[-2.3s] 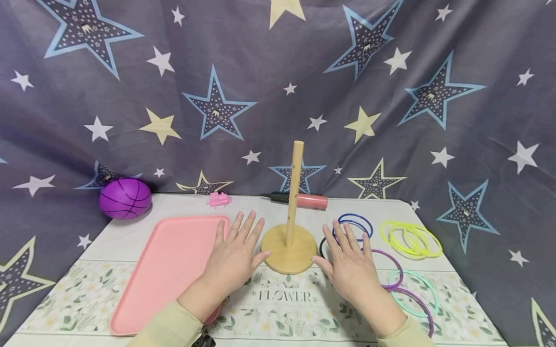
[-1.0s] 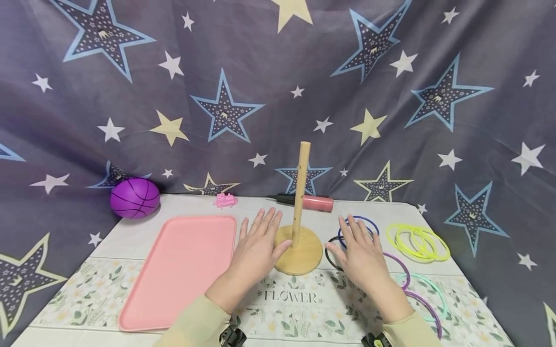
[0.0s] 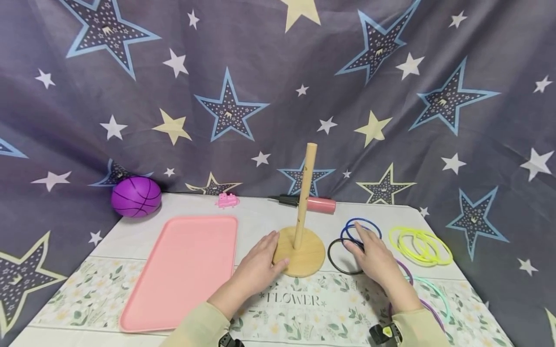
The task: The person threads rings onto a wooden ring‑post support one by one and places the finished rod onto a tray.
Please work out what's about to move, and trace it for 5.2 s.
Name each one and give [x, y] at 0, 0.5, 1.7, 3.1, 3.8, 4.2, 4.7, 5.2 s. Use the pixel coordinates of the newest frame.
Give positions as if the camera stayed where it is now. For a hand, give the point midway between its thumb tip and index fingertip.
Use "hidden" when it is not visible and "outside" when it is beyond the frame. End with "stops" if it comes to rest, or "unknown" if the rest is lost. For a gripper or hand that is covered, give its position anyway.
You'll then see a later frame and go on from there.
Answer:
black plastic ring: [347, 256] [347, 256] [347, 260] [347, 227] [341, 193] [330, 171] [315, 164] [309, 182]
right hand: [344, 231] [348, 232] [353, 245] [357, 214] [355, 184] [345, 166] [331, 161] [324, 179]

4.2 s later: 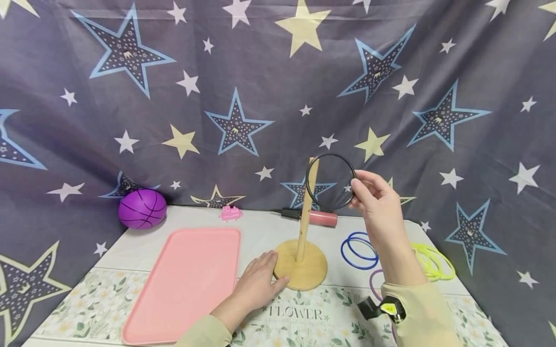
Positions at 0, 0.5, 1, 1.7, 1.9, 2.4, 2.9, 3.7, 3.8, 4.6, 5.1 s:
black plastic ring: [331, 181] [317, 174] [311, 192] [311, 213] [310, 218] [307, 232] [307, 243] [304, 253] [305, 253] [306, 258] [305, 260]
right hand: [346, 177] [332, 173] [326, 189] [323, 210] [322, 215] [318, 227] [316, 237] [315, 245] [315, 245] stops

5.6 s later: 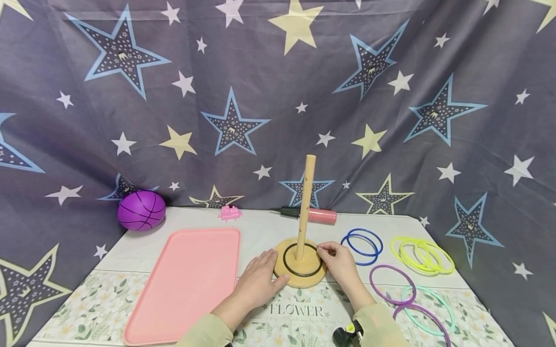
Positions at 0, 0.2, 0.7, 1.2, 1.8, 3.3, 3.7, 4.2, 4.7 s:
purple plastic ring: [422, 330] [422, 330] [422, 330] [422, 330] [422, 330] [422, 330] [418, 332] [409, 321] [406, 311]
right hand: [312, 248] [311, 248] [313, 244] [326, 238] [358, 246] [410, 297] [407, 304] [403, 299] [403, 287]

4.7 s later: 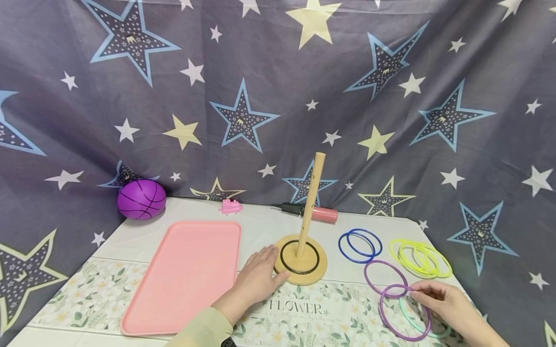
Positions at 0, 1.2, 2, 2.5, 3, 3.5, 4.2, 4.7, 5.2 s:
purple plastic ring: [405, 312] [386, 250] [365, 211] [355, 195] [343, 180] [330, 170] [322, 180] [316, 188] [313, 201]
right hand: [403, 289] [392, 237] [373, 202] [366, 185] [356, 172] [343, 163] [333, 174] [327, 184] [323, 196]

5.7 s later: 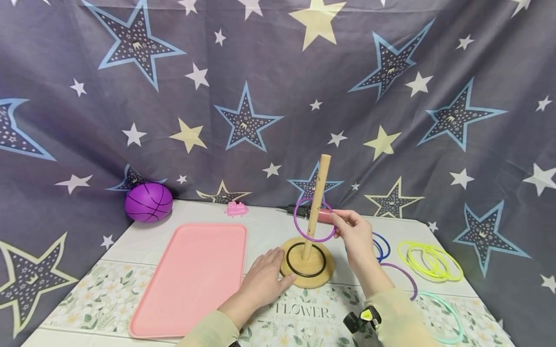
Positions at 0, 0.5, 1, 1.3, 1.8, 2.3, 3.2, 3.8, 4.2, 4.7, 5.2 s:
purple plastic ring: [315, 219] [314, 228] [310, 238] [310, 243] [308, 250] [308, 254] stops
right hand: [325, 212] [324, 222] [320, 231] [319, 236] [317, 243] [316, 245] [315, 248] [317, 250] [316, 248] [321, 244] [337, 243]

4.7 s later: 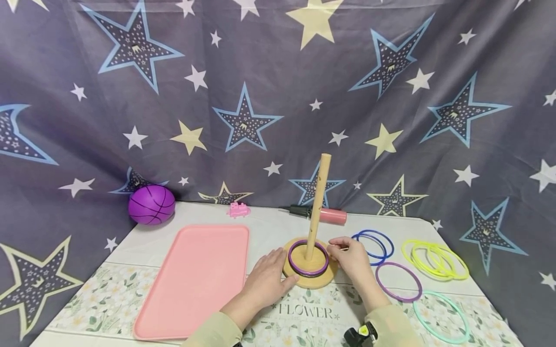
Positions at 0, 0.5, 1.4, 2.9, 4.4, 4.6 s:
right hand: [323, 244] [338, 243] [389, 254] [406, 271] [403, 268] [401, 262]

